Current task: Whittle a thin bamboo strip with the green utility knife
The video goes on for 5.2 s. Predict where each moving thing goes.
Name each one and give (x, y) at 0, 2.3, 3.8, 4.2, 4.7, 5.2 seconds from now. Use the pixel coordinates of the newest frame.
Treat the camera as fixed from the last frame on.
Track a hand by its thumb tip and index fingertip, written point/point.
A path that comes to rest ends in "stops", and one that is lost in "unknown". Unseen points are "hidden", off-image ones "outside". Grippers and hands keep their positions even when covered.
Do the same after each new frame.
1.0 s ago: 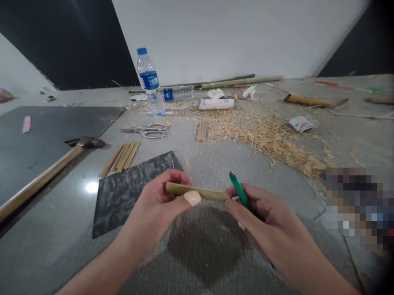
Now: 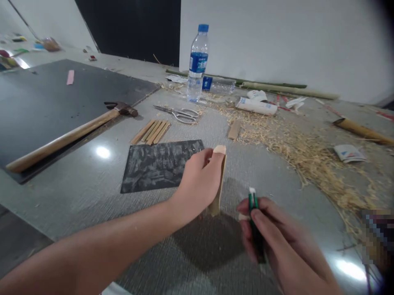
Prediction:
flat bamboo strip: (219, 184) (230, 213) (285, 182) (292, 188) (271, 176) (283, 187)
green utility knife: (256, 226) hidden (287, 234) (290, 237) (286, 222) (309, 215)
left hand: (225, 147)/(219, 171) (249, 165)/(227, 192) (268, 186)/(249, 214) (271, 190)/(250, 214) (263, 176)/(242, 204) (273, 187)/(245, 210)

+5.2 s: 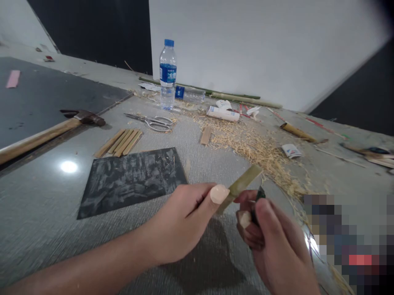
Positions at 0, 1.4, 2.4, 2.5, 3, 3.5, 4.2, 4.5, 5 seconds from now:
flat bamboo strip: (237, 188) (240, 189) (238, 187) (238, 186) (239, 186) (241, 186) (235, 187) (231, 181) (237, 184)
green utility knife: (260, 209) (240, 231) (277, 188) (274, 190) (246, 230) (245, 230) (295, 189) (252, 229) (243, 228)
left hand: (229, 189)/(209, 215) (223, 188)/(206, 214) (224, 189)/(205, 218) (223, 187)/(204, 216) (224, 191)/(209, 217) (227, 194)/(206, 216) (224, 190)/(203, 215) (220, 183)/(204, 209) (223, 188)/(210, 214)
right hand: (252, 198)/(238, 204) (224, 223)/(223, 224) (276, 183)/(258, 185) (274, 185)/(256, 187) (224, 220)/(218, 222) (222, 221)/(217, 226) (284, 170)/(270, 173) (230, 218)/(223, 216) (221, 220)/(215, 221)

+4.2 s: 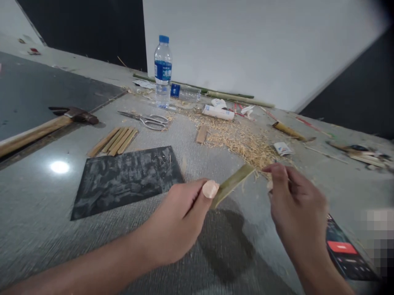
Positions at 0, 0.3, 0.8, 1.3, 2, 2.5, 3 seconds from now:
flat bamboo strip: (231, 184) (228, 178) (233, 181) (226, 182) (226, 176) (230, 181) (234, 188)
green utility knife: (287, 184) (247, 223) (238, 223) (258, 189) (250, 209) (239, 217) (270, 190)
left hand: (220, 187)/(201, 212) (216, 180)/(201, 206) (220, 185)/(208, 210) (221, 186)/(205, 213) (214, 179)/(201, 204) (216, 184)/(204, 210) (224, 185)/(204, 212)
right hand: (277, 166)/(264, 169) (226, 213)/(220, 212) (218, 216)/(212, 217) (243, 174)/(238, 179) (230, 199)/(224, 203) (219, 206)/(215, 209) (271, 173)/(250, 177)

